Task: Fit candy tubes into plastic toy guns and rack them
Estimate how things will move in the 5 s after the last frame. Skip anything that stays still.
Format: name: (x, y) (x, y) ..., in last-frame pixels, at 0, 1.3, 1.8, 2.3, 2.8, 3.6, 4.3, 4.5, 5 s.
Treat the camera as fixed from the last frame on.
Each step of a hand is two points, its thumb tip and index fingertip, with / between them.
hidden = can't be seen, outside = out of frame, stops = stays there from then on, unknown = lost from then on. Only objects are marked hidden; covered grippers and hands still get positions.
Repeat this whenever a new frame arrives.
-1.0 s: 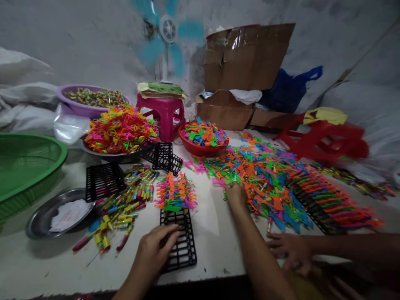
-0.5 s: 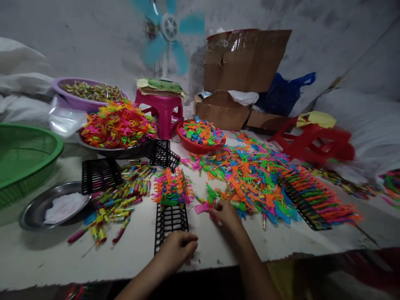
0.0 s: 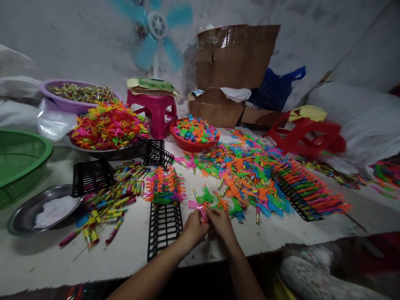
pink toy gun: (199, 208) (143, 211) (150, 211) (153, 207) (155, 206) (159, 200) stops
green toy gun: hidden (219, 192) (189, 207) (178, 207) (175, 202) (173, 195) stops
green toy gun with yellow candy tube: hidden hidden (223, 213) (223, 213) (223, 213) (223, 213) (193, 214) (195, 210) (154, 218)
orange toy gun: hidden hidden (228, 181) (228, 181) (228, 181) (228, 181) (228, 181) (228, 179) (214, 188)
green and blue toy gun: hidden hidden (238, 212) (238, 212) (238, 212) (238, 212) (206, 204) stops
left hand: (211, 224)/(207, 215) (145, 219)/(142, 217) (155, 213)/(156, 210) (152, 212)/(151, 211) (153, 211)/(152, 209) (154, 208)/(154, 205) (203, 226)/(194, 226) (203, 221)/(199, 221) (153, 228)/(152, 229)
right hand: (205, 208)/(206, 213) (211, 200)/(216, 206) (184, 211)/(183, 207) (177, 210)/(178, 206) (175, 209)/(173, 206) (178, 203)/(178, 203) (218, 192)/(217, 198) (223, 187)/(225, 192) (217, 195)/(216, 199)

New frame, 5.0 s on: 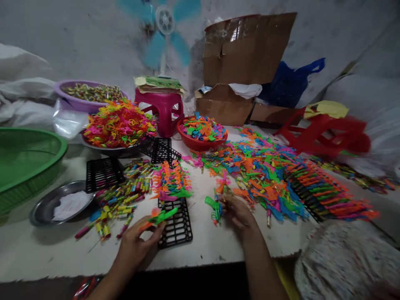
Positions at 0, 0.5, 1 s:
green toy gun with yellow candy tube: (162, 217) (161, 205) (163, 205)
orange toy gun: (223, 188) (195, 195) (186, 201)
left hand: (162, 227)/(161, 227) (159, 215)/(161, 212) (159, 212)/(160, 210)
right hand: (226, 196)/(225, 199) (190, 204)/(190, 202) (184, 206)/(183, 205)

